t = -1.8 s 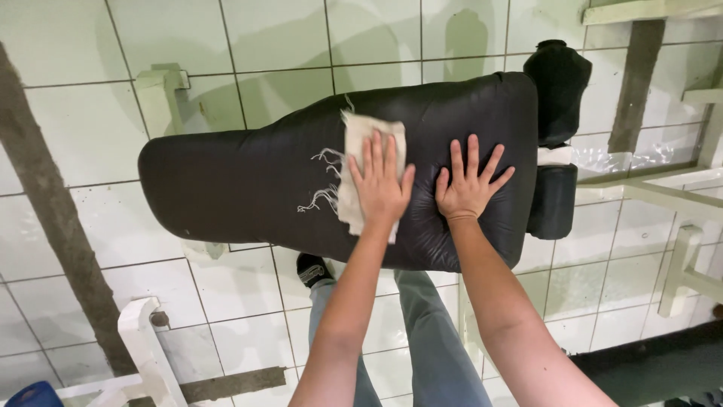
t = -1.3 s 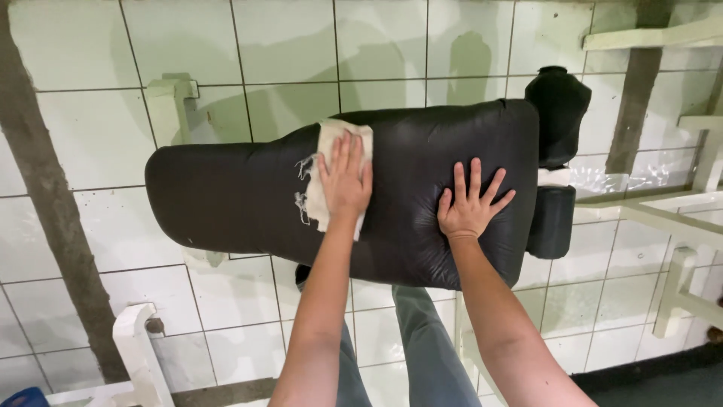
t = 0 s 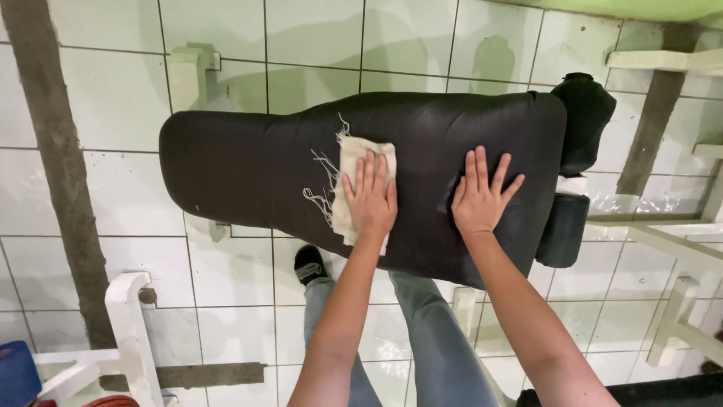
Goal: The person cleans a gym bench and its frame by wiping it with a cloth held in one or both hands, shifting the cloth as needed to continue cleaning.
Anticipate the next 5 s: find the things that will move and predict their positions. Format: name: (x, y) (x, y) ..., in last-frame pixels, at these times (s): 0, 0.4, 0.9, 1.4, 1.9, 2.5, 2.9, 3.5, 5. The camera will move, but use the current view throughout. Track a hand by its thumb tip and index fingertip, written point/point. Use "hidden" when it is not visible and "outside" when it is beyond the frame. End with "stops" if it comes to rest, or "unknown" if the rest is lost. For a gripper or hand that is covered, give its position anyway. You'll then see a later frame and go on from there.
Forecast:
off-white frayed cloth: (364, 190) (356, 185) (346, 197) (312, 168) (310, 198) (293, 181) (300, 181) (325, 219) (234, 188)
left hand: (392, 182)/(381, 156) (385, 180)/(380, 153) (376, 198)/(369, 173) (340, 159)/(329, 134) (342, 198)/(339, 175) (318, 174)/(307, 149) (324, 173)/(317, 146) (353, 221)/(338, 198) (253, 169)/(226, 156)
right hand: (463, 178)/(472, 151) (400, 184)/(405, 153) (385, 183)/(384, 152) (346, 172)/(348, 141) (355, 174)/(346, 152) (354, 173)/(344, 149) (355, 175)/(346, 149) (355, 175)/(346, 148) (288, 173)/(289, 143)

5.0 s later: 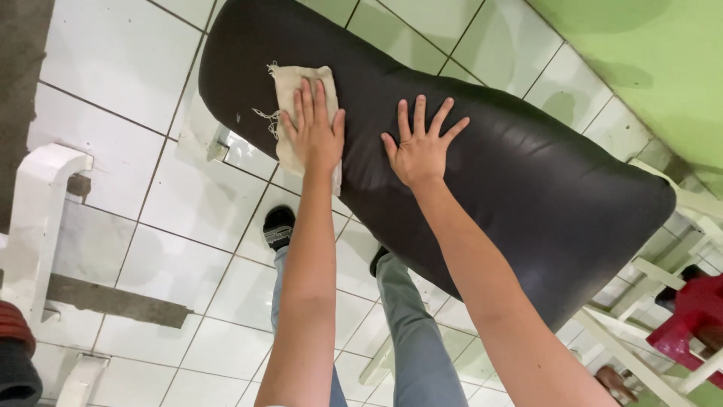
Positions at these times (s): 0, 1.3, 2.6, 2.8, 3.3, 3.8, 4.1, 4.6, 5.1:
off-white frayed cloth: (306, 121) (302, 130) (278, 164) (274, 158) (284, 138) (280, 87) (288, 74) (260, 80) (227, 51)
left hand: (341, 111)/(317, 80) (335, 136)/(323, 104) (280, 146)/(261, 135) (276, 138)/(256, 128) (321, 146)/(311, 121) (315, 89)/(321, 68) (328, 87)/(336, 60) (299, 79)/(293, 48) (256, 34)/(241, 7)
right hand: (386, 138)/(402, 105) (385, 137)/(396, 101) (324, 133)/(346, 87) (325, 133)/(346, 88) (327, 130)/(335, 91) (329, 133)/(333, 97) stops

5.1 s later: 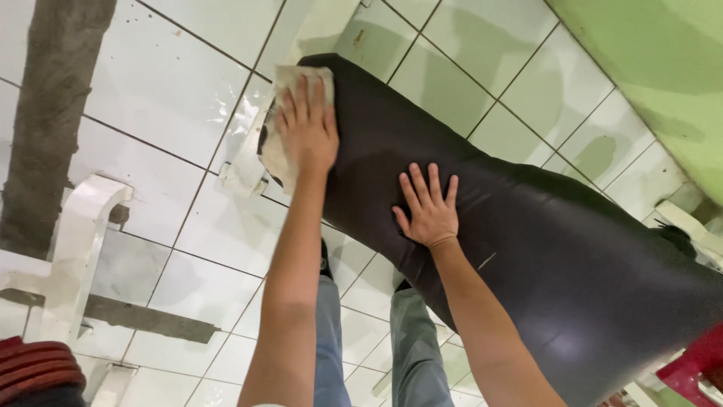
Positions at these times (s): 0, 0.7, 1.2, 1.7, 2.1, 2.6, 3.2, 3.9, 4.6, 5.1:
off-white frayed cloth: (297, 121) (294, 137) (274, 144) (270, 148) (248, 160) (245, 164) (242, 162) (265, 223) (247, 268) (244, 307)
left hand: (328, 106)/(315, 77) (328, 134)/(319, 105) (298, 136)/(280, 111) (288, 163)/(279, 143) (261, 172)/(258, 151) (266, 169)/(267, 148) (265, 166)/(265, 145) (246, 200)/(243, 195) (224, 281)/(213, 220) (218, 307)/(227, 266)
right hand: (396, 207)/(404, 173) (398, 208)/(406, 175) (402, 207)/(410, 172) (392, 201)/(404, 167) (280, 161)/(287, 127) (274, 159)/(276, 126) (277, 160)/(276, 128) (268, 195)/(269, 156) (276, 271)/(276, 247) (277, 295)/(273, 281)

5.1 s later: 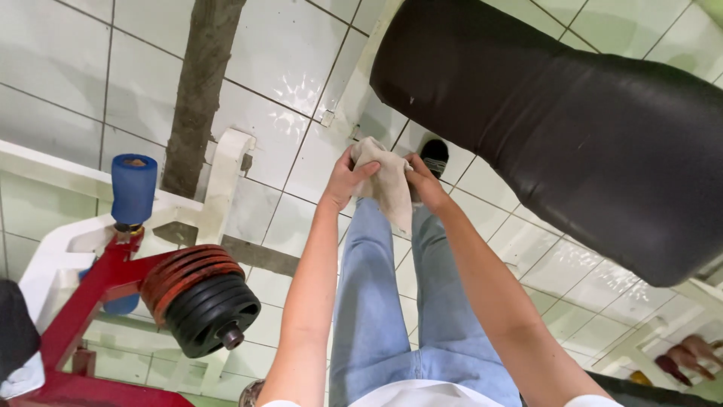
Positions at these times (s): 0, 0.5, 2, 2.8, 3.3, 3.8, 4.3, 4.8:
off-white frayed cloth: (383, 179) (384, 181) (623, 311) (682, 301) (683, 260) (688, 235) (663, 261) (659, 256)
left hand: (376, 165)/(371, 146) (369, 170)/(361, 159) (609, 296)/(594, 268) (679, 302)/(689, 297) (663, 250)/(664, 241) (669, 227)/(673, 214) (651, 251)/(653, 238) (627, 237)/(628, 232)
right hand: (404, 172)/(398, 165) (420, 171)/(423, 161) (646, 325)/(629, 305) (678, 313)/(678, 310) (666, 266)/(697, 265) (667, 230)/(711, 229) (647, 253)/(683, 254) (657, 246)/(690, 243)

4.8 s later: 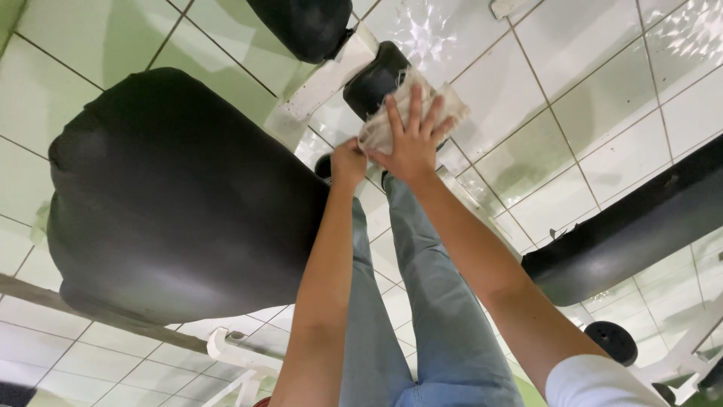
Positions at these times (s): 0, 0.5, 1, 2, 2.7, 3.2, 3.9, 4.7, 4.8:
off-white frayed cloth: (413, 115) (404, 104) (414, 103) (410, 118) (419, 118) (416, 106) (424, 108) (364, 72) (370, 74)
left hand: (366, 146)/(365, 135) (359, 129)/(349, 101) (356, 120)/(350, 83) (355, 112)/(353, 78) (373, 126)/(355, 88) (373, 126)/(353, 92) (385, 120)/(367, 88) (353, 128)/(330, 116) (355, 131)/(333, 121)
right hand: (366, 151)/(387, 91) (396, 117)/(412, 47) (382, 133)/(408, 75) (391, 133)/(414, 65) (399, 146)/(434, 75) (386, 140)/(409, 72) (396, 142)/(416, 86) (349, 104)/(333, 59) (366, 108)/(355, 61)

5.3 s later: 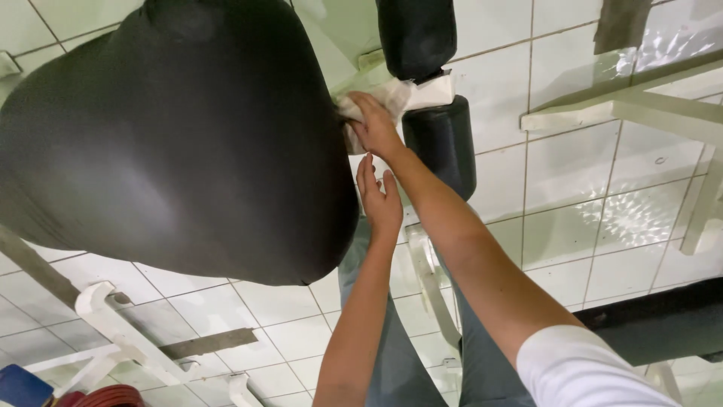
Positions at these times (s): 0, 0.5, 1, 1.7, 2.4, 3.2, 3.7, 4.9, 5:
off-white frayed cloth: (371, 110) (396, 103) (458, 99) outside (449, 21) outside outside outside outside
left hand: (388, 172)/(370, 154) (410, 161)/(387, 141) (443, 141)/(418, 125) (391, 108)/(371, 93) (391, 59)/(367, 43) (442, 89)/(428, 59) (428, 66)/(412, 40) (464, 86)/(445, 59) (460, 79)/(444, 52)
right hand: (353, 128)/(345, 98) (404, 138)/(384, 103) (484, 121)/(468, 88) (381, 25)/outside (465, 33)/outside (417, 10)/outside (466, 20)/outside (432, 19)/outside (421, 12)/outside

